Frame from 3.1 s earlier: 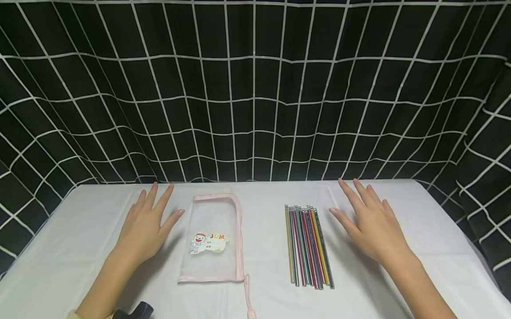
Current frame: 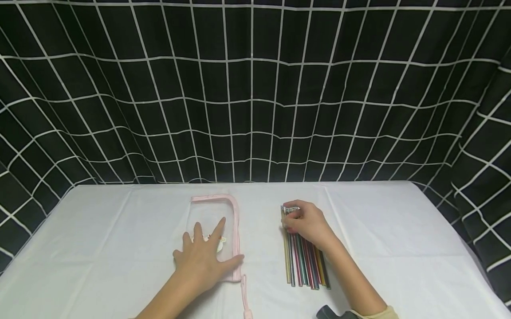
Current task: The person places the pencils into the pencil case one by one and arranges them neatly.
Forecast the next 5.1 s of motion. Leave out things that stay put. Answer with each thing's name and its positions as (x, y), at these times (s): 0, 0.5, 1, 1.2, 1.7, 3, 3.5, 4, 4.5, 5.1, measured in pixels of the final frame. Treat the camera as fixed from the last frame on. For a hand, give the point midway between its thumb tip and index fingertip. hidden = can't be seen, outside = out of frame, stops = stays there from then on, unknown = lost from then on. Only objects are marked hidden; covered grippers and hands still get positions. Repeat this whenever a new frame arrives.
yellow striped pencil: (285, 245) (280, 245) (278, 245) (277, 245) (277, 244) (273, 245) (274, 243) (271, 240) (263, 235) (251, 225)
right hand: (291, 208) (286, 213) (282, 221) (281, 223) (283, 223) (282, 224) (283, 223) (279, 219) (273, 214) (262, 205)

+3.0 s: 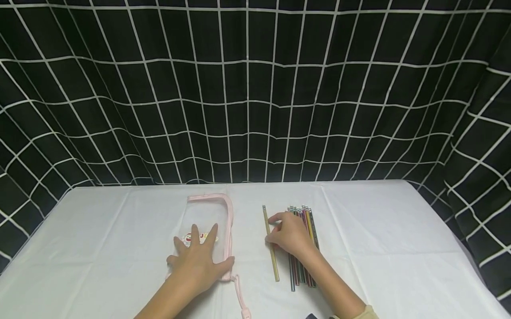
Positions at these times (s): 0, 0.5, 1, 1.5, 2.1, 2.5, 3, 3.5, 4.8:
yellow striped pencil: (271, 244) (271, 242) (268, 240) (261, 234) (248, 224) (246, 225) (240, 230) (238, 233) (198, 232)
right hand: (279, 223) (280, 222) (276, 219) (270, 213) (260, 205) (258, 205) (253, 209) (250, 214) (261, 206)

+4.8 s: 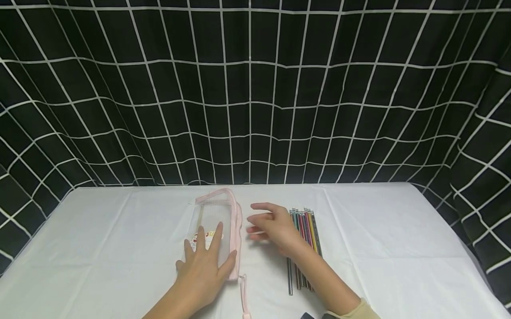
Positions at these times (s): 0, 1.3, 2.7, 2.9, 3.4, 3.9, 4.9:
left hand: (241, 229) (246, 246) (240, 242) stops
right hand: (263, 208) (288, 209) (293, 219) (291, 220) (287, 225) stops

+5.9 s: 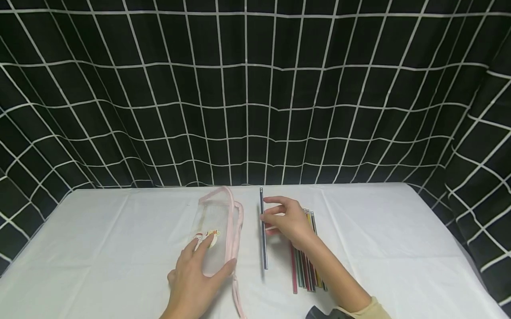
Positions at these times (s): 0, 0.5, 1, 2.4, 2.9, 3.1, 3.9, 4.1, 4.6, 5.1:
blue striped pencil: (263, 229) (258, 223) (251, 219) (238, 231) (202, 232) stops
right hand: (273, 205) (269, 200) (265, 199) (254, 210) (252, 213) (253, 212) (270, 207) (276, 207) (288, 207) (294, 206)

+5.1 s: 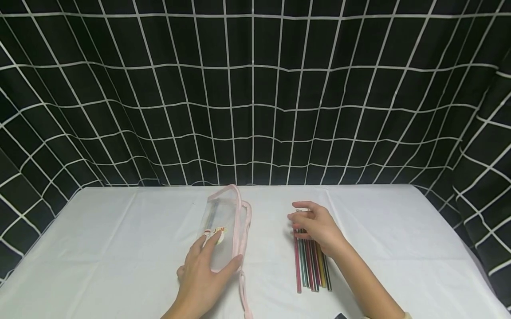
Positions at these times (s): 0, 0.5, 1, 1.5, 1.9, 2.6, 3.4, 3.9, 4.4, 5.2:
red striped pencil: (297, 253) (297, 253) (298, 253) (295, 253) (293, 254) (287, 256) (285, 254) (284, 250) (283, 245) (273, 234)
right hand: (299, 206) (298, 207) (298, 208) (297, 210) (294, 215) (289, 229) (289, 229) (289, 228) (288, 223) (281, 213)

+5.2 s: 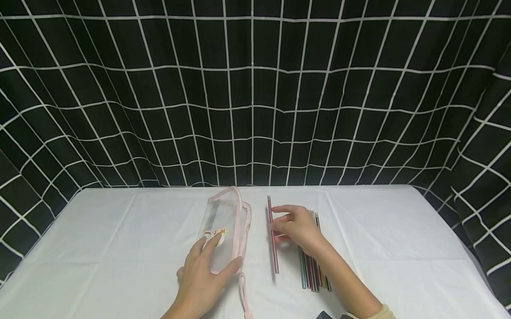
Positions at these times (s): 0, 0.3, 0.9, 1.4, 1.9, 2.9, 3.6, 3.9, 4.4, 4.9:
red striped pencil: (273, 235) (267, 231) (259, 226) (253, 223) (248, 228) (212, 233) stops
right hand: (281, 214) (276, 210) (271, 206) (268, 204) (263, 209) (258, 218) (269, 213) (279, 211) (296, 204) (303, 204)

